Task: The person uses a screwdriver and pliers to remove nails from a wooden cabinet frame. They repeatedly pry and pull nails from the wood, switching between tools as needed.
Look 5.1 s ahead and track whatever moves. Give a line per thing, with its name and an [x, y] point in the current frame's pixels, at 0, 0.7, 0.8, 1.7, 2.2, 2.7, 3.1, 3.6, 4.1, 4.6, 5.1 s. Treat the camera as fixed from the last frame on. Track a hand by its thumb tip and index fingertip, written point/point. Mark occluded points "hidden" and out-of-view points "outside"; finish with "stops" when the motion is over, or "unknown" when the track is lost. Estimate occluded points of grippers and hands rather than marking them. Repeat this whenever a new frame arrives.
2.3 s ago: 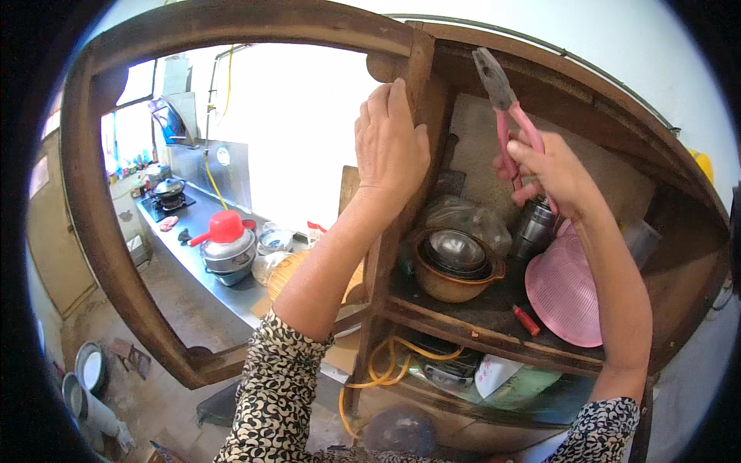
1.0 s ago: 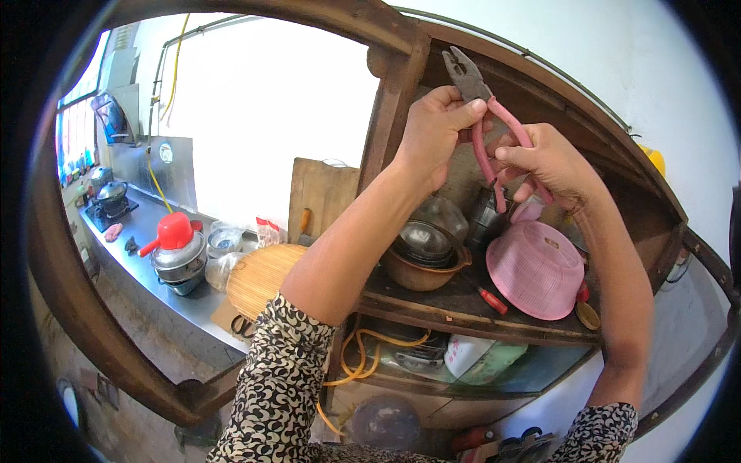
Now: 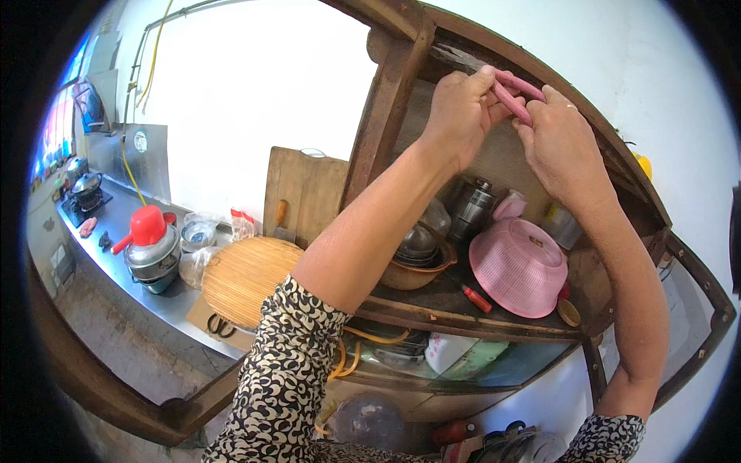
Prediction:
pink-handled pliers: [498, 79] [501, 58] [500, 57] [499, 55] [495, 59] [504, 62] [601, 138] [511, 110] [495, 76] [509, 102] [506, 68]
left hand: [487, 66]/[515, 80] [478, 50]/[507, 53] [478, 51]/[505, 52] [466, 73]/[467, 64] [404, 125]/[370, 79] [407, 125]/[375, 79] [400, 121]/[366, 79] [469, 146]/[470, 125] [427, 124]/[413, 83] [533, 104]/[538, 111] [500, 60]/[530, 68]
right hand: [523, 124]/[529, 114] [540, 94]/[542, 79] [541, 93]/[542, 74] [551, 78]/[548, 47] [544, 87]/[546, 63] [552, 93]/[555, 66] [599, 177]/[597, 185] [518, 154]/[516, 160] [544, 100]/[548, 92] [551, 134]/[551, 122] [548, 102]/[545, 61]

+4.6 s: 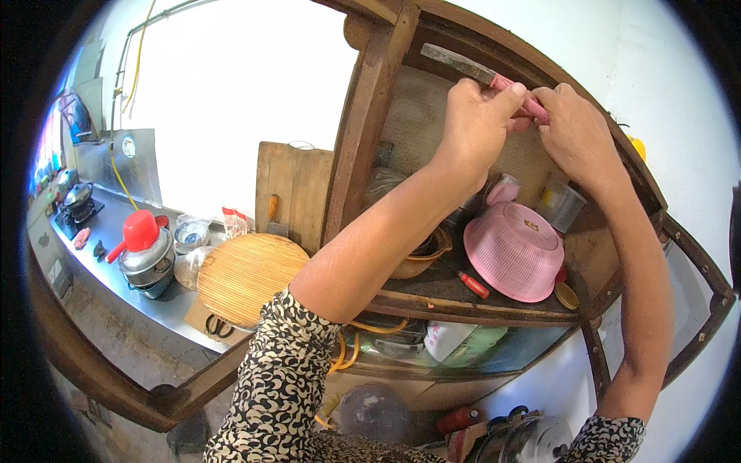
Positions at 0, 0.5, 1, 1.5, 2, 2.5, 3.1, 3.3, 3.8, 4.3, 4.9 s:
pink-handled pliers: [494, 81] [489, 45] [481, 37] [476, 32] [477, 32] [478, 31] [478, 39] [479, 30] [483, 42] [590, 152] [487, 50]
left hand: [520, 82]/[526, 89] [481, 37]/[515, 44] [464, 28]/[499, 25] [461, 25]/[492, 17] [463, 25]/[494, 17] [466, 73]/[456, 50] [391, 93]/[347, 46] [391, 93]/[346, 46] [399, 92]/[355, 44] [384, 89]/[346, 46] [505, 76]/[515, 78]
right hand: [542, 113]/[542, 101] [537, 80]/[532, 36] [535, 64]/[531, 17] [535, 53]/[524, 8] [540, 60]/[525, 18] [541, 58]/[524, 17] [533, 73]/[525, 50] [527, 51]/[527, 20] [539, 79]/[530, 57] [589, 194]/[585, 193] [524, 98]/[530, 95]

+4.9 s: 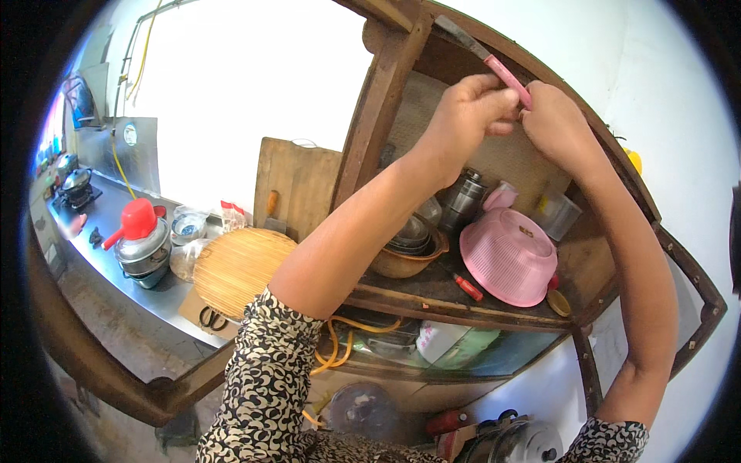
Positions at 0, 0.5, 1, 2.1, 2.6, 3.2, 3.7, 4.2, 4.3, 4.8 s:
pink-handled pliers: [492, 63] [496, 50] [495, 45] [484, 36] [483, 35] [493, 49] [482, 52] [514, 82] [547, 108] [503, 143]
left hand: [509, 89]/[518, 91] [504, 53]/[528, 56] [504, 48]/[529, 52] [489, 36]/[516, 59] [486, 33]/[517, 26] [473, 80]/[467, 63] [400, 91]/[352, 48] [405, 94]/[368, 50] [403, 93]/[367, 50] [395, 107]/[366, 63]
right hand: [524, 110]/[530, 107] [544, 75]/[549, 34] [543, 68]/[550, 24] [537, 55]/[547, 11] [548, 62]/[545, 14] [556, 82]/[551, 41] [526, 106]/[528, 108] [563, 116]/[563, 93] [584, 140]/[584, 115] [507, 178]/[492, 195]

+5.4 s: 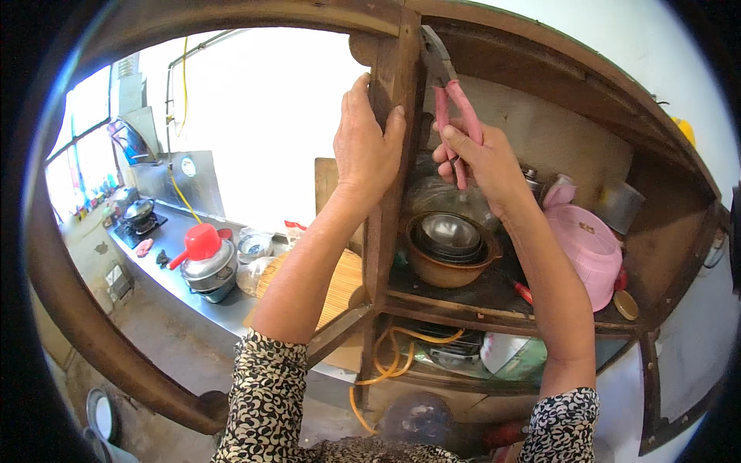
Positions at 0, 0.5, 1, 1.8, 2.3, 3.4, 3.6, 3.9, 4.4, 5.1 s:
pink-handled pliers: [450, 95] [442, 134] [434, 140] [419, 150] [415, 145] [437, 150] [410, 148] [411, 149] [452, 161] [419, 149]
left hand: [396, 110]/[361, 78] [398, 123]/[359, 79] [390, 101]/[359, 80] [379, 129]/[352, 101] [376, 129]/[353, 100] unknown
right hand: [445, 126]/[436, 131] [444, 163]/[429, 170] [440, 171]/[421, 179] [414, 179]/[415, 179] [413, 173]/[414, 170] [425, 175]/[419, 171] [414, 178]/[410, 180] [419, 180]/[417, 179] [445, 191]/[437, 193] [419, 180]/[414, 176]

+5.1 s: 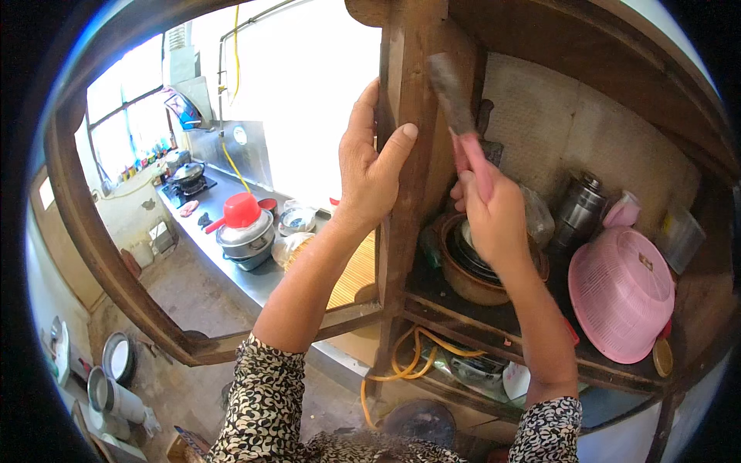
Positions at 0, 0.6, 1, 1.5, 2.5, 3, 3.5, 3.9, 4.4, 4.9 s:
pink-handled pliers: [465, 137] [458, 137] [469, 138] [509, 117] [553, 28] outside outside outside outside outside
left hand: [408, 129]/[380, 82] [408, 128]/[383, 80] [408, 131]/[382, 83] [423, 79]/[388, 55] [517, 58]/[485, 32] outside outside outside outside outside
right hand: [461, 175]/[458, 169] [464, 174]/[461, 174] [475, 175]/[469, 176] [502, 151]/[484, 165] [615, 90]/[608, 52] unknown

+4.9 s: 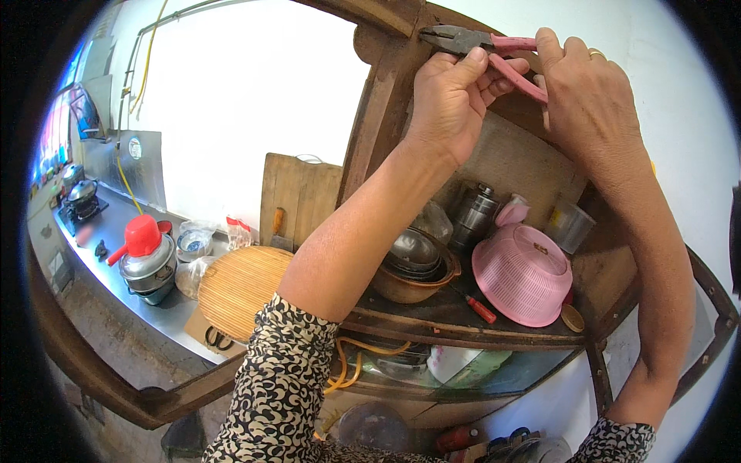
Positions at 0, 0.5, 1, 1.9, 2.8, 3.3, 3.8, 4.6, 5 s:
pink-handled pliers: [498, 51] [498, 55] [506, 86] [511, 84] [496, 51] [496, 43] [496, 48] [499, 76] [514, 109]
left hand: [478, 47]/[501, 50] [399, 108]/[371, 57] [398, 116]/[362, 69] [523, 93]/[526, 101] [502, 58]/[529, 73] [504, 51]/[531, 65] [504, 58]/[520, 59] [390, 137]/[351, 86] [392, 138]/[372, 95]
right hand: [557, 79]/[552, 44] [555, 86]/[550, 53] [542, 125]/[549, 109] [563, 137]/[568, 85] [568, 91]/[559, 27] [576, 76]/[558, 24] [568, 75]/[559, 39] [556, 128]/[562, 111] [522, 156]/[514, 175]

